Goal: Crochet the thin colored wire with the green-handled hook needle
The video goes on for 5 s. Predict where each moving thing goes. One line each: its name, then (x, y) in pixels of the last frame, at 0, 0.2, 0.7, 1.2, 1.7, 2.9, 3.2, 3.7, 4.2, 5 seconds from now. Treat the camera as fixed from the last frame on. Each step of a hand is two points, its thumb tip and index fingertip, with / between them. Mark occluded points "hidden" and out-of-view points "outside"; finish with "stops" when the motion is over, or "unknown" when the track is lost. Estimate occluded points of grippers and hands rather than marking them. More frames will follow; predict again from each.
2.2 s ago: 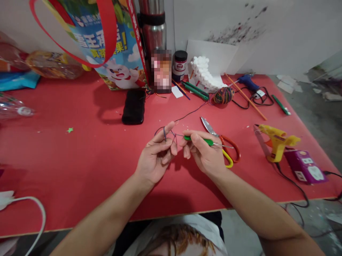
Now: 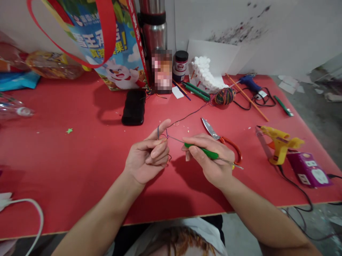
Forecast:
green-handled crochet hook: (203, 151) (205, 152) (209, 152) (206, 146) (198, 145) (194, 142) (196, 140) stops
thin multicolored yarn strand: (166, 134) (166, 137) (167, 143) (167, 146) (168, 145) (170, 139) (172, 138) (172, 138) (173, 137) (168, 135)
left hand: (162, 142)/(169, 121) (161, 144)/(171, 125) (159, 148)/(177, 134) (161, 152)/(179, 140) (166, 153)/(180, 138) (173, 145)/(177, 128) (175, 145)/(180, 132) (176, 144)/(177, 141) (179, 142)/(177, 142) (173, 137)/(171, 143)
right hand: (191, 148)/(183, 140) (192, 150)/(182, 142) (195, 152)/(188, 145) (200, 144)/(191, 144) (197, 140)/(188, 141) (187, 138)/(180, 136) (190, 135)/(182, 134) (188, 137)/(181, 133) (187, 139)/(182, 133) (188, 140)/(184, 133)

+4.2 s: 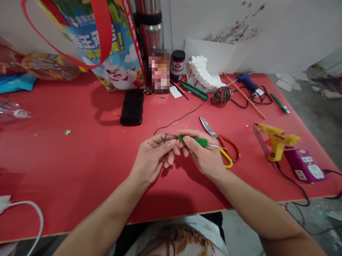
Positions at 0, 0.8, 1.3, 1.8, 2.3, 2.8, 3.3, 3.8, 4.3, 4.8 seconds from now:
green-handled crochet hook: (196, 141) (196, 139) (200, 138) (202, 138) (203, 140) (207, 140) (211, 140) (206, 138) (211, 138) (213, 141)
thin multicolored yarn strand: (171, 137) (166, 134) (165, 134) (167, 137) (169, 139) (172, 141) (175, 146) (173, 145) (175, 146) (177, 151)
left hand: (177, 141)/(175, 141) (171, 136)/(169, 142) (169, 136)/(172, 140) (172, 138)/(173, 143) (175, 141)/(173, 146) (177, 143)/(175, 149) (181, 149)/(177, 155) (178, 148)/(177, 152) (180, 149)/(177, 154) (182, 154)/(179, 160)
right hand: (185, 138)/(180, 132) (186, 139)/(181, 132) (190, 137)/(186, 133) (194, 139)/(190, 136) (196, 140)/(193, 138) (200, 141)/(195, 139) (202, 142)/(198, 142) (197, 134)/(193, 137) (199, 135)/(198, 137) (200, 139)/(198, 142)

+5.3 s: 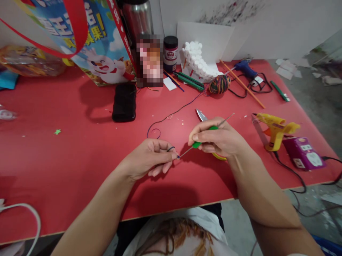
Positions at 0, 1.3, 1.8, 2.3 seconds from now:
green-handled crochet hook: (206, 136) (192, 131) (196, 129) (207, 131)
thin multicolored yarn strand: (174, 151) (161, 131) (158, 130) (162, 133)
left hand: (179, 154)/(175, 161) (166, 132)/(163, 137) (162, 132)/(162, 134) (166, 134)/(167, 136)
right hand: (192, 138)/(192, 141) (187, 120)/(180, 128) (194, 115)/(185, 126) (193, 122)/(188, 124)

